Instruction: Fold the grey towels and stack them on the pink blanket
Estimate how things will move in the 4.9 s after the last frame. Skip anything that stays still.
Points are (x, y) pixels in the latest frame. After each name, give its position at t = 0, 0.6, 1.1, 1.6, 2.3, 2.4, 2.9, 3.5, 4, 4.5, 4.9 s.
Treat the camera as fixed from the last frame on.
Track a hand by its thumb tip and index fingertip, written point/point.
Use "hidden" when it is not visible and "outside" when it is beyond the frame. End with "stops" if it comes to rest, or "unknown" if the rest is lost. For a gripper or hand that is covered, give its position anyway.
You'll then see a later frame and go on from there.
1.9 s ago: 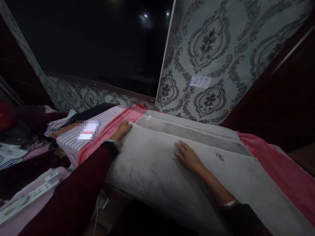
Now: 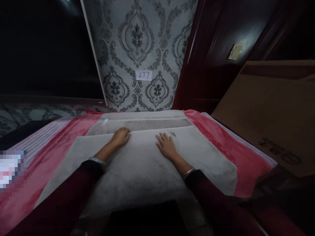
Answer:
grey towel with small dark logo: (142, 164) (143, 163) (148, 160) (146, 160) (148, 157) stops
left hand: (127, 135)/(129, 133) (140, 131)/(140, 132) (139, 130)/(140, 132) (140, 131)/(140, 131) (143, 131)/(144, 130) (147, 134)/(149, 130) (143, 132)/(143, 128) (142, 132)/(143, 128) (143, 132)/(142, 128) (144, 132)/(143, 127) (147, 135)/(148, 130)
right hand: (157, 143)/(156, 136) (158, 142)/(157, 136) (173, 133)/(171, 129) (174, 129)/(173, 128) (174, 129)/(174, 124) (174, 130)/(175, 125) (189, 127)/(189, 124) (192, 127)/(193, 126) (194, 124)/(193, 126) (184, 125)/(185, 122) (185, 127)/(186, 123)

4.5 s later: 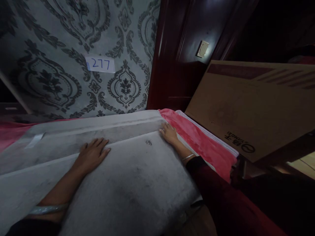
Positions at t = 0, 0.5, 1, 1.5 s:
left hand: (108, 149)/(108, 140) (114, 153)/(116, 143) (113, 151)/(115, 141) (112, 152)/(111, 142)
right hand: (161, 130)/(162, 125) (162, 132)/(163, 127) (172, 143)/(170, 135) (199, 161)/(196, 152)

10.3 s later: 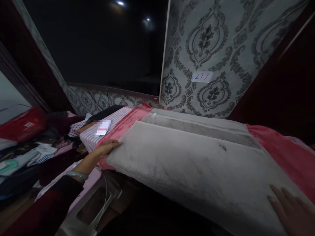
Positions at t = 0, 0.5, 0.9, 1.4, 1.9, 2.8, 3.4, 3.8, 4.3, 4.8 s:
grey towel with small dark logo: (190, 165) (189, 162) (194, 163) (200, 163) (207, 163) stops

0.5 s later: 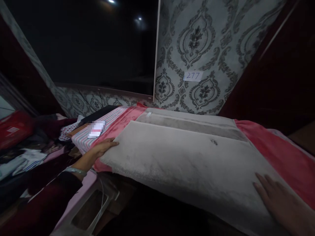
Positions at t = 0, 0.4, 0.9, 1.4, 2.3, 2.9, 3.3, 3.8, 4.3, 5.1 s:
grey towel with small dark logo: (183, 159) (188, 159) (194, 159) (200, 158) stops

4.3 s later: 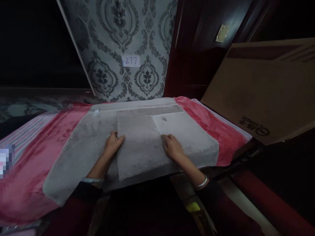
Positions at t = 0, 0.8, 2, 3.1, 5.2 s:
left hand: (124, 135)/(119, 132) (123, 124)/(121, 126) (121, 126)/(117, 124) (122, 133)/(115, 122) (124, 124)/(118, 111)
right hand: (163, 143)/(160, 136) (124, 181)/(117, 161) (128, 165)/(122, 156) (153, 130)/(153, 122) (135, 159)/(127, 150)

